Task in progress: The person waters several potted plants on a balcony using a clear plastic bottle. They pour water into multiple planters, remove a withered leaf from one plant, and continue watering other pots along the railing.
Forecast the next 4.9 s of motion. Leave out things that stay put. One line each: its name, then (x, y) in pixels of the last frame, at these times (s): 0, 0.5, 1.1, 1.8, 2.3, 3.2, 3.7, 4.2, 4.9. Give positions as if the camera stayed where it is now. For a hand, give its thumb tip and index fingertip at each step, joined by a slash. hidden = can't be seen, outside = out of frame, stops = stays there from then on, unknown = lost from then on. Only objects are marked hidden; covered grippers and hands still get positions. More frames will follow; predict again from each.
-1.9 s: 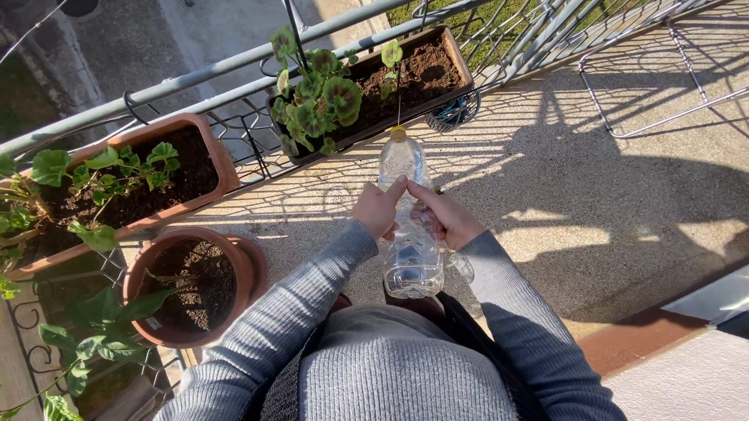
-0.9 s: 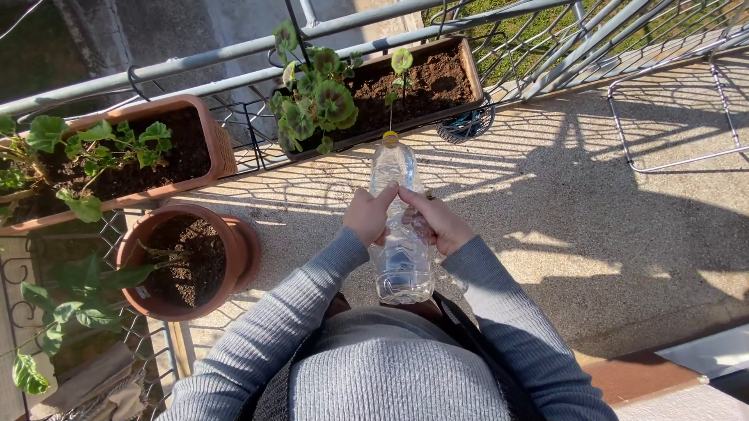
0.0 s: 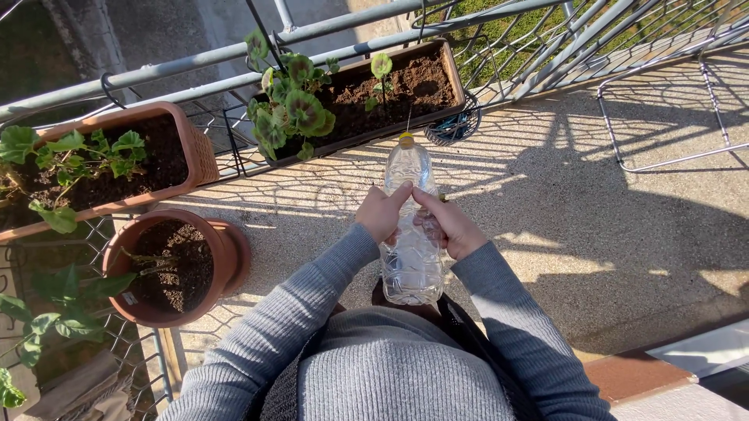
clear plastic bottle with yellow cap: (411, 225) (381, 227) (384, 227) (412, 220) (391, 220) (390, 224) (435, 214) (442, 217) (386, 214)
small withered leaf: (444, 199) (409, 197) (413, 198) (443, 192) (420, 188) (419, 193) (468, 188) (475, 189) (417, 182)
left hand: (413, 183)/(393, 205) (379, 188)/(364, 210) (383, 186)/(369, 211) (415, 178)/(395, 201) (388, 178)/(373, 202) (387, 182)/(373, 207) (440, 170)/(417, 196) (445, 173)/(421, 199) (380, 178)/(366, 200)
right hand: (411, 189)/(418, 214) (378, 194)/(389, 218) (381, 192)/(390, 214) (411, 183)/(420, 207) (387, 183)/(400, 205) (383, 190)/(394, 214) (432, 176)/(437, 201) (439, 177)/(443, 202) (384, 179)/(391, 205)

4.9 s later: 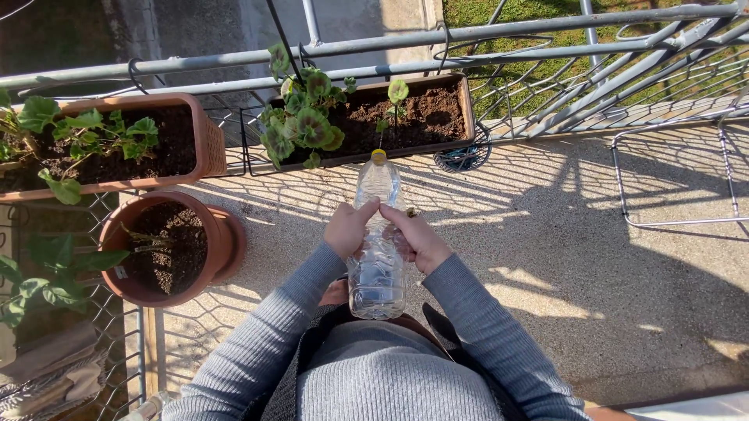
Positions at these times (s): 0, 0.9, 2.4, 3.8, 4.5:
clear plastic bottle with yellow cap: (377, 239) (350, 237) (392, 235) (414, 244) (381, 244)
small withered leaf: (412, 213) (377, 206) (426, 213) (452, 227) (413, 222)
left hand: (377, 202)/(361, 220) (341, 200)/(333, 220) (394, 198)/(378, 217) (427, 206)/(405, 223) (386, 203)/(371, 222)
right hand: (379, 205)/(384, 230) (346, 206)/(359, 227) (392, 201)/(400, 220) (422, 208)/(425, 235) (379, 205)/(386, 233)

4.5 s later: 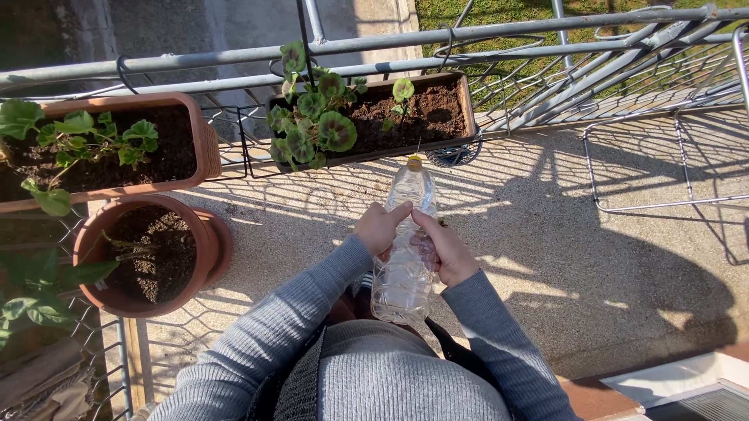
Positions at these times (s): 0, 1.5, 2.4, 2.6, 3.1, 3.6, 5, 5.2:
clear plastic bottle with yellow cap: (407, 243) (362, 242) (364, 239) (365, 233) (377, 228) (370, 231) (418, 244) (408, 245)
small withered leaf: (442, 221) (392, 214) (394, 211) (395, 205) (410, 204) (403, 206) (453, 225) (443, 225)
left hand: (410, 203)/(391, 222) (355, 204)/(346, 224) (360, 203)/(349, 224) (358, 196)/(346, 218) (375, 193)/(361, 211) (366, 195)/(353, 216) (421, 208)/(401, 225) (410, 209)/(391, 225)
right hand: (410, 206)/(415, 233) (359, 213)/(370, 236) (357, 205)/(369, 224) (360, 202)/(372, 219) (378, 202)/(385, 220) (368, 198)/(376, 226) (420, 208)/(426, 240) (411, 211)/(419, 239)

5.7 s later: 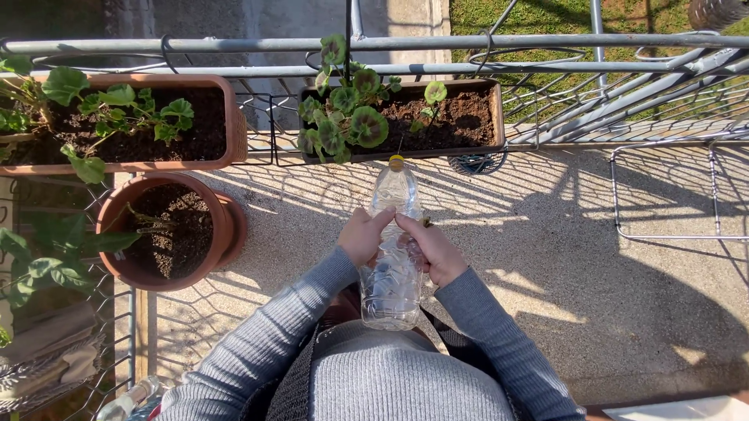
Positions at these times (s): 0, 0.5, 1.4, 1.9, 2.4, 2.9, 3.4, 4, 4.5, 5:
clear plastic bottle with yellow cap: (393, 246) (390, 241) (448, 242) (455, 235) (474, 241) (454, 243) (420, 242) (403, 236) (447, 233) (584, 238)
small withered leaf: (427, 222) (422, 215) (486, 223) (492, 217) (515, 227) (494, 226) (461, 222) (496, 220) (561, 268) (708, 295)
left hand: (394, 211)/(377, 228) (388, 207)/(372, 227) (452, 206)/(428, 221) (457, 201)/(434, 217) (488, 207)/(459, 219) (457, 208)/(432, 221) (425, 202)/(406, 221) (415, 193)/(395, 210) (462, 190)/(436, 206) (615, 194)/(571, 208)
right hand: (392, 212)/(400, 236) (388, 210)/(397, 229) (453, 210)/(458, 233) (460, 206)/(461, 227) (486, 210)/(476, 238) (464, 212)/(466, 239) (442, 209)/(441, 239) (515, 204)/(478, 222) (544, 255)/(530, 262) (685, 285)/(675, 297)

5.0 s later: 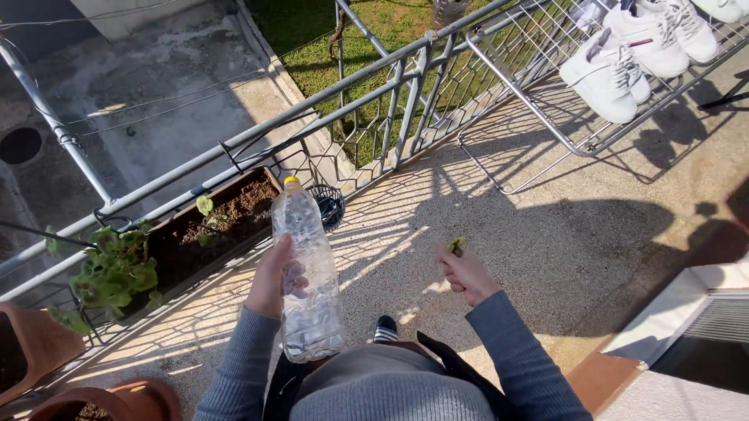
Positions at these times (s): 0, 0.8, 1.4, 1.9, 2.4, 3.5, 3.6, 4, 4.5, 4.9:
clear plastic bottle with yellow cap: (305, 271) (345, 117) (328, 62) hidden hidden (365, 187) (370, 218) (384, 326) (375, 371) (329, 384)
small withered leaf: (456, 246) (471, 104) outside outside hidden hidden hidden hidden hidden hidden
left hand: (287, 231)/(292, 251) (331, 72)/(328, 97) (310, 29)/(304, 44) unknown
right hand: (437, 248)/(439, 262) (464, 103)/(460, 119) outside outside outside (332, 43)/(332, 49) (327, 95)/(327, 103) (353, 257)/(354, 260) (355, 350)/(365, 350) (299, 377)/(311, 376)

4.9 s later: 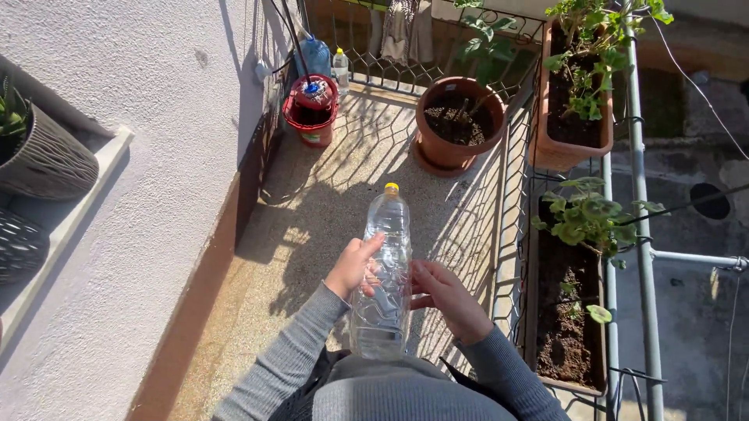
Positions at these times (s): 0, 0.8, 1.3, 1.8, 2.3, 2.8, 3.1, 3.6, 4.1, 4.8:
clear plastic bottle with yellow cap: (384, 274) (384, 162) (349, 70) (372, 20) outside outside outside outside outside outside
left hand: (382, 233)/(372, 249) (385, 127)/(376, 151) (352, 41)/(344, 65) outside/(365, 22) outside outside outside outside outside outside
right hand: (415, 265)/(403, 269) (405, 144)/(404, 157) (361, 55)/(366, 74) (383, 1)/(385, 22) outside outside outside outside outside outside

